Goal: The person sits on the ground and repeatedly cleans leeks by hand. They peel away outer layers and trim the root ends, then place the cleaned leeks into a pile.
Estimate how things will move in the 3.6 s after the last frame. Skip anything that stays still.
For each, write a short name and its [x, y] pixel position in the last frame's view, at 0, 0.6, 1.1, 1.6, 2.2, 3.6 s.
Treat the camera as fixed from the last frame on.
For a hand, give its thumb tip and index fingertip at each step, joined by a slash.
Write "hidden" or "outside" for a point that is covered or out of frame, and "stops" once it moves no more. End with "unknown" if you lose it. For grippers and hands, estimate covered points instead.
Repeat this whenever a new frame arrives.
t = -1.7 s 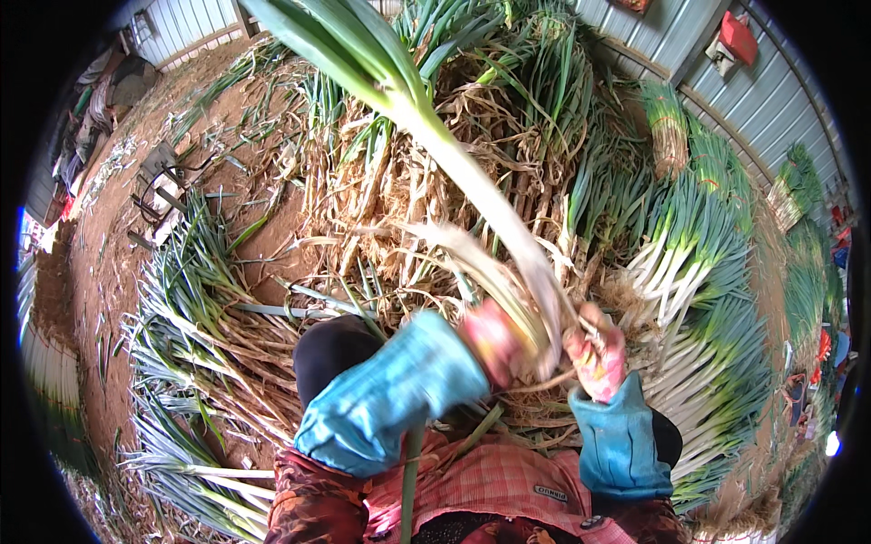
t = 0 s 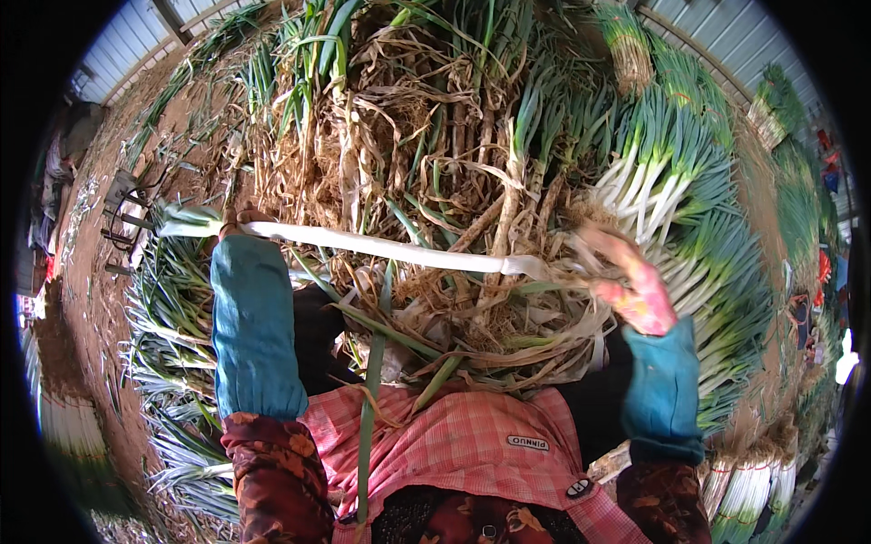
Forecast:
leek: [347, 242] [292, 231] [490, 141] [652, 201] stops
leek: [510, 204] [510, 204] [510, 204] [510, 204] [531, 183] [199, 227]
left hand: [226, 212]/[236, 205] [198, 239]/[210, 228] [451, 120]/[457, 122] [419, 201]/[428, 207] [448, 198]/[455, 207] [181, 187]/[202, 170]
right hand: [605, 279]/[593, 235] [629, 366]/[634, 327] [632, 259]/[617, 254] [578, 229]/[581, 236] [526, 186]/[538, 184] [437, 217]/[424, 238]

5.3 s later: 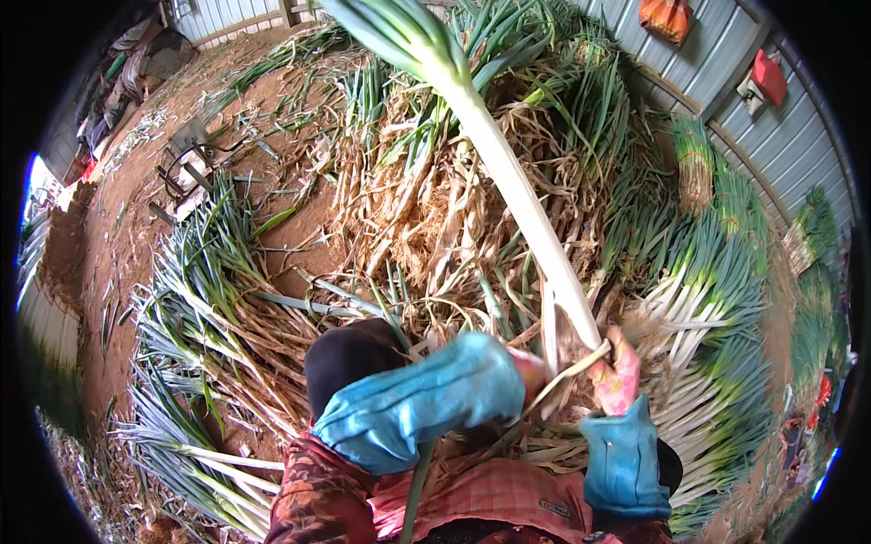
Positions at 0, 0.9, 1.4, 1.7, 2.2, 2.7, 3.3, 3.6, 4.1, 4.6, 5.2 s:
leek: [504, 170] [519, 246] [524, 267] [569, 284] [571, 291] [533, 288] [467, 264] [486, 255] [437, 249] [479, 263] [468, 271]
left hand: [507, 344]/[512, 341] [477, 240]/[475, 222] [457, 233]/[459, 226] [486, 244]/[527, 241] [496, 264]/[520, 213] [450, 247]/[498, 217] [401, 199]/[452, 212] [439, 202]/[480, 217] [354, 178]/[400, 186] [403, 206]/[462, 213] [372, 224]/[445, 229]
right hand: [585, 354]/[589, 337] [521, 263]/[530, 247] [516, 273]/[518, 263] [554, 274]/[561, 243] [539, 263]/[538, 248] [579, 311]/[581, 312] [518, 296]/[511, 254] [503, 290]/[510, 267] [602, 330]/[602, 328] [518, 275]/[503, 269] [542, 291]/[537, 295]

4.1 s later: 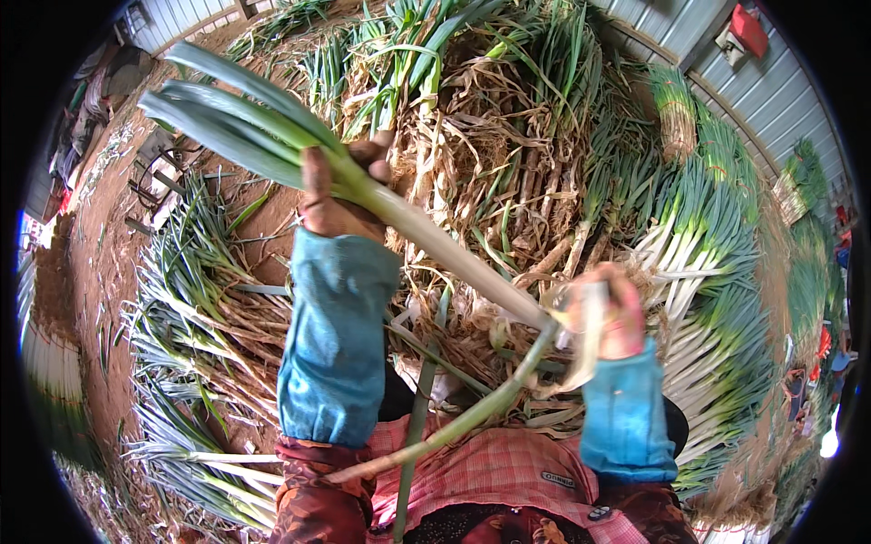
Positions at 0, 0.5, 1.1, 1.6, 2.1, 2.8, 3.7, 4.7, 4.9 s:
leek: [395, 211] [433, 220] [414, 228] [422, 263] [392, 229] [392, 224] [321, 232] [716, 400] [715, 386]
left hand: [303, 150]/[355, 151] [350, 169]/[419, 169] [314, 192]/[397, 187] [315, 257]/[435, 258] [266, 187]/[329, 172] [347, 166]/[360, 168] [234, 217]/[236, 232] [597, 265]/[584, 269] [526, 260]/[517, 269]
right hand: [593, 285]/[593, 284] [492, 231]/[477, 227] [526, 248]/[521, 252] [486, 267]/[457, 265] [558, 276]/[559, 267] [485, 356]/[487, 336] [677, 422]/[672, 407] [645, 457]/[645, 457] [675, 411]/[674, 415]

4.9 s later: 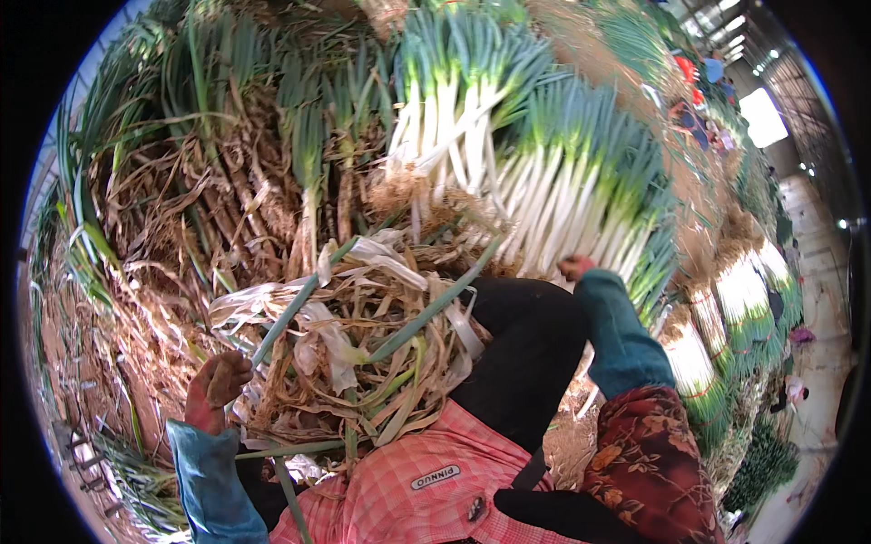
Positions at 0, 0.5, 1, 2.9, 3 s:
leek: [346, 177] [352, 189] [351, 163] [158, 392] [156, 394]
left hand: [222, 355]/[237, 354] [243, 379]/[252, 370] [253, 396]/[252, 372] [103, 425]/[107, 375] [100, 429]/[104, 379]
right hand: [556, 263]/[561, 262] [348, 195]/[359, 188] [338, 172]/[342, 181] [156, 382]/[139, 365] [153, 386]/[142, 378]

